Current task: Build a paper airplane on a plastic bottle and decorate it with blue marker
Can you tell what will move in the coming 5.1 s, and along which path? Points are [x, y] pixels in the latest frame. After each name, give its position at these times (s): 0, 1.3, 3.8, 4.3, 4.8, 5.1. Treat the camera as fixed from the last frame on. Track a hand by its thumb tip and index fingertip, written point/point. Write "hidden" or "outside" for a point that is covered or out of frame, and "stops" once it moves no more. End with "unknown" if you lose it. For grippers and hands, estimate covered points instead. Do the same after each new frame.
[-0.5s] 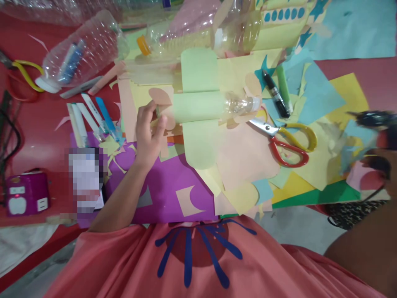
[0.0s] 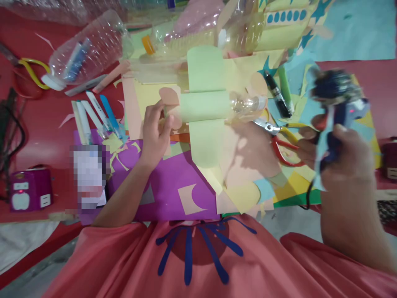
dark blue hot glue gun: [335, 103] [232, 138] hidden [253, 132] [265, 133] [306, 125]
right hand: [336, 127]/[318, 132] [222, 152]/[233, 154] unknown

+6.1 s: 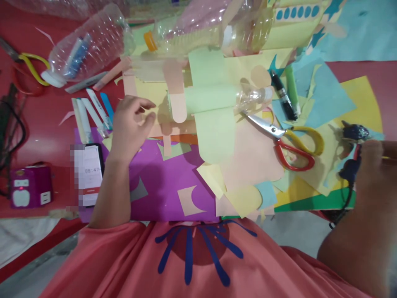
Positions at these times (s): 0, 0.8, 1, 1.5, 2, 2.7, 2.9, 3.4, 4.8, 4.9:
plastic bottle airplane with green paper wings: [212, 99] [212, 99] [212, 99] [212, 99] [212, 97] [212, 96] [212, 96] [212, 95] [202, 112] [201, 112]
peach paper strip: hidden [202, 146] [206, 143] [229, 91] [217, 91] [214, 101] [214, 101] [213, 101] [197, 122] [196, 122]
left hand: [156, 111]/[154, 111] [192, 144]/[186, 141] [198, 143]/[191, 144] [187, 138]/[188, 119] [189, 135]/[186, 108] [196, 138]/[194, 110] [196, 137]/[196, 110] [193, 137]/[196, 109] [190, 127]/[156, 94] [194, 128]/[155, 91]
right hand: [348, 136]/[361, 155] [215, 162]/[212, 159] [214, 152]/[218, 143] [250, 101]/[262, 108] [237, 92]/[249, 98] [232, 100]/[242, 105] [231, 101]/[243, 105] [234, 100]/[249, 104] [196, 119]/[207, 98] [195, 120]/[207, 98]

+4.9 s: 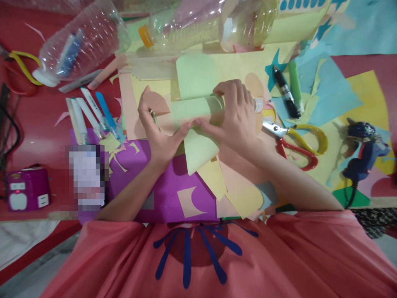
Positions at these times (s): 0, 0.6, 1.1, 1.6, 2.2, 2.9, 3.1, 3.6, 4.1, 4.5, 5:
left hand: [193, 128]/[151, 90] [191, 124]/[152, 91] [185, 122]/[150, 92] [191, 125]/[151, 93] [184, 124]/[154, 95] [189, 127]/[157, 96] [188, 128]/[161, 98] [188, 127]/[159, 96] [189, 127]/[163, 100] [190, 128]/[160, 98] [188, 129]/[156, 95]
right hand: [194, 119]/[206, 96] [199, 119]/[207, 96] [216, 117]/[213, 96] [192, 118]/[206, 97] [210, 117]/[216, 97] [215, 118]/[219, 98] [203, 120]/[212, 98] [215, 119]/[217, 98] [187, 123]/[207, 100] [197, 119]/[205, 98] [221, 115]/[215, 101]

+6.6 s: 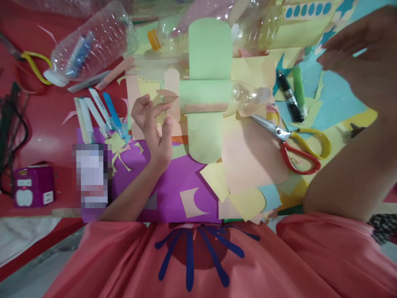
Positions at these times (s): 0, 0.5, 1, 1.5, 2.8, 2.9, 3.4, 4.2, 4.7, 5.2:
plastic bottle airplane with green paper wings: [209, 96] [209, 96] [210, 90] [209, 96] [213, 105] stops
peach paper strip: [207, 107] [206, 107] [207, 96] [205, 107] hidden hidden hidden hidden hidden hidden
green marker: [300, 91] [300, 91] [301, 91] [316, 66] [279, 105] [307, 89] [366, 57] [330, 92] [224, 141] [273, 150]
clear marker cap: [303, 110] [304, 110] [307, 109] [315, 99] hidden hidden hidden hidden hidden hidden
left hand: [169, 121]/[170, 107] [192, 132]/[194, 117] [196, 130]/[196, 120] [193, 137]/[197, 117] [194, 141]/[201, 126] [195, 141]/[206, 132] [212, 161]/[218, 159] [214, 171]/[220, 162] [218, 172]/[222, 164] [217, 171]/[223, 164]
right hand: [314, 64]/[308, 57] [284, 96]/[297, 92] [301, 96]/[310, 97] [307, 87]/[313, 88] [271, 117]/[260, 114] [278, 110]/[273, 106] [340, 81]/[318, 88] [304, 105]/[281, 113] [209, 142]/[209, 139] [249, 135]/[241, 128]

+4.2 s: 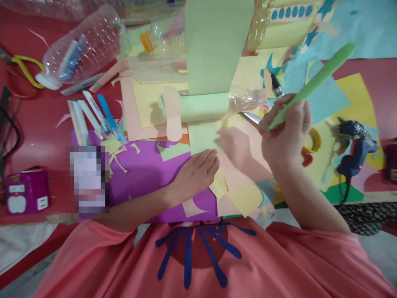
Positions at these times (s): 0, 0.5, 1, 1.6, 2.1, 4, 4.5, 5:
green marker: [311, 86] [220, 137] [265, 144] [271, 142] [243, 138] [275, 69] stops
clear marker cap: hidden hidden hidden hidden [197, 137] [292, 82] stops
blue marker: [109, 117] [109, 117] [109, 117] [109, 117] [109, 117] [93, 91] [223, 152] [246, 136]
left hand: [211, 169]/[217, 160] [215, 169]/[219, 162] [214, 169]/[219, 162] [213, 164]/[217, 145] [197, 141]/[191, 139] [104, 121]/[99, 98] [210, 158]/[213, 156] [185, 141]/[191, 140]
right hand: [291, 101]/[271, 109] [204, 140]/[205, 137] [243, 131]/[235, 125] [241, 145]/[255, 134] [247, 130]/[226, 134] [241, 127]/[240, 122] [218, 161]/[205, 144] [245, 133]/[227, 138]

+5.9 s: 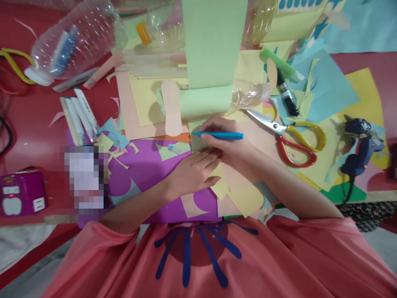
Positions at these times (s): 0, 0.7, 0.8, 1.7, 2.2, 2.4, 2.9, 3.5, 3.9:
blue marker: [218, 135] [215, 136] [218, 136] [244, 133] [248, 133] [248, 133] [256, 137] [247, 141] [243, 146]
left hand: [219, 176]/[221, 158] [218, 176]/[219, 159] [219, 176]/[220, 158] [218, 175]/[222, 156] [219, 174]/[221, 158] [208, 159]/[209, 155] [195, 147]/[200, 130] [196, 149]/[202, 128] [196, 150]/[202, 125]
right hand: [201, 137]/[200, 136] [199, 138]/[199, 138] [202, 137]/[203, 138] [226, 133]/[228, 135] [230, 132]/[230, 135] [229, 132]/[230, 135] [236, 134]/[237, 135] [230, 138]/[233, 141] [227, 143]/[227, 142]

